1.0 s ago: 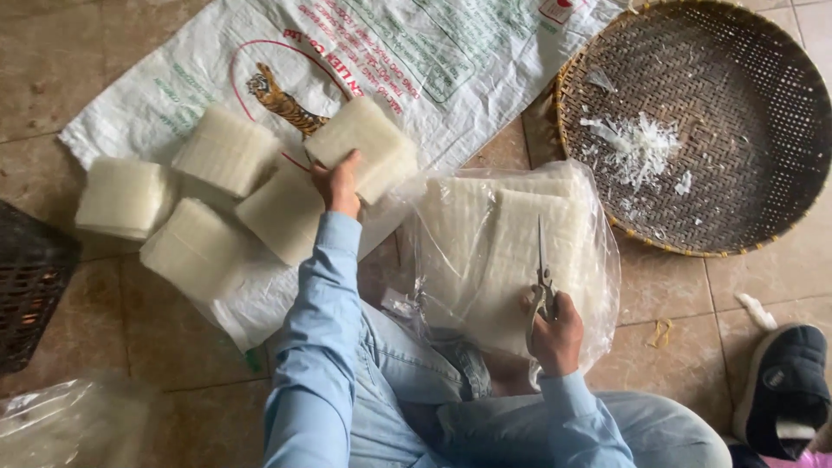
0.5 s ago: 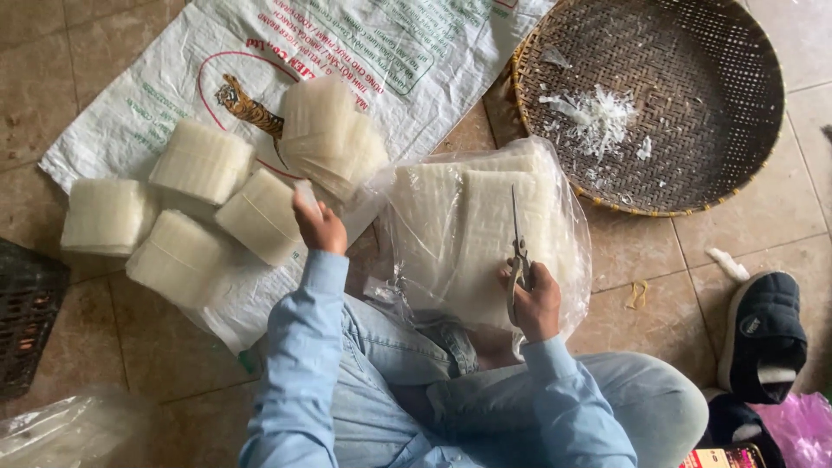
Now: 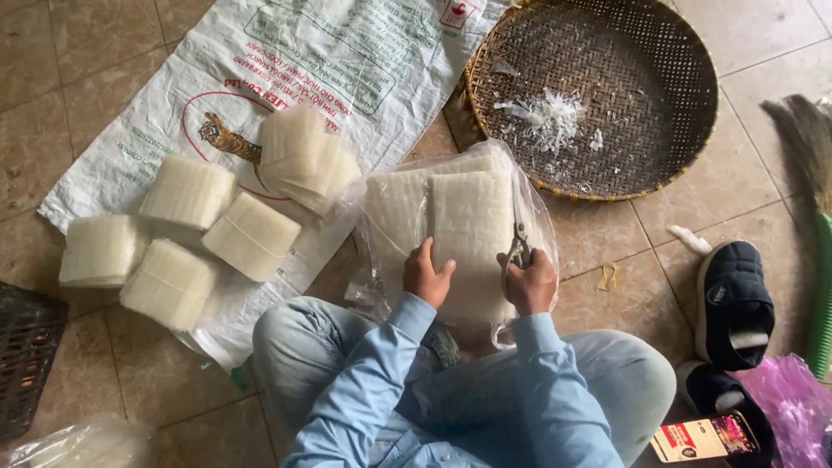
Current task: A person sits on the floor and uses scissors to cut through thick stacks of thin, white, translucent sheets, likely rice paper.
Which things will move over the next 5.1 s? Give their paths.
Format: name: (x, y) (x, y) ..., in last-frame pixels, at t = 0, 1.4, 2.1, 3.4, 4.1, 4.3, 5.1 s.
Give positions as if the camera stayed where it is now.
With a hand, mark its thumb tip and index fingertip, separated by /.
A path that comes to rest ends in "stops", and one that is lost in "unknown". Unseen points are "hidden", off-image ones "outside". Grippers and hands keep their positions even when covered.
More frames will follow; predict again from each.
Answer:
metal scissors: (519, 242) (530, 260) (490, 272) (441, 305) (445, 304) (444, 306) (437, 289)
rectangular stack of rice paper sheets: (471, 241) (461, 243) (433, 256) (414, 249) (423, 252) stops
left hand: (454, 263)/(432, 241) (420, 263)/(412, 246) (387, 273)/(390, 267) (382, 270)/(369, 258) (386, 274)/(376, 264) stops
right hand: (496, 256)/(523, 263) (477, 270)/(510, 263) (457, 284)/(479, 287) (446, 315)/(446, 344) (442, 310)/(446, 332) (438, 316)/(447, 341) (433, 287)/(440, 332)

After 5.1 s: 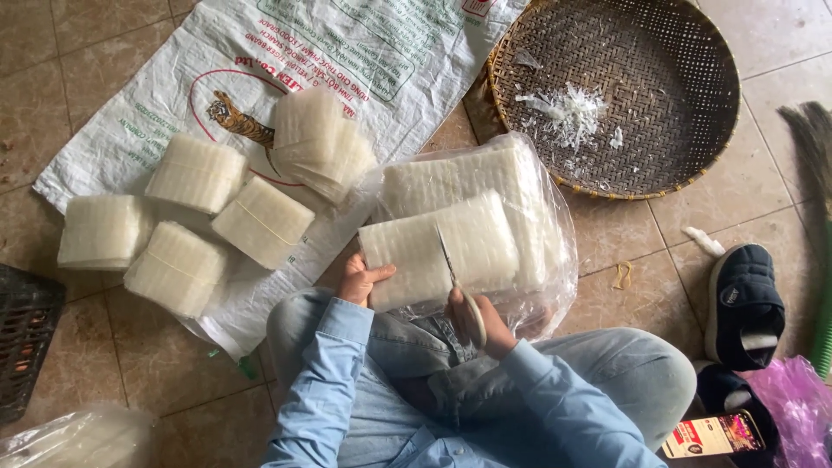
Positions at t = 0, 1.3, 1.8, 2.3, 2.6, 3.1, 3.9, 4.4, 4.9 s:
metal scissors: (458, 286) (528, 247) (512, 243) (513, 250) (488, 244) (424, 227) stops
rectangular stack of rice paper sheets: (438, 250) (474, 247) (472, 251) (356, 170) (309, 146) (333, 152) (316, 145) stops
loose pile of rice paper squares: (330, 161) (330, 161) (330, 161) (330, 161) (330, 161) (330, 161) (301, 128) (305, 135) (303, 128)
left hand: (399, 268)/(385, 256) (468, 259)/(446, 249) (471, 261)/(442, 243) (346, 185)/(333, 186) (302, 154)/(278, 170) (332, 165)/(302, 181) (318, 152)/(301, 175) (323, 144)/(313, 168) (316, 134)/(302, 165)
right hand: (452, 283)/(457, 329) (504, 259)/(525, 266) (509, 268)/(520, 263) (508, 271)/(529, 277) (506, 274)/(521, 274) (331, 99)/(337, 72) (315, 127)/(338, 111) (299, 131)/(336, 135) (304, 127)/(340, 125)

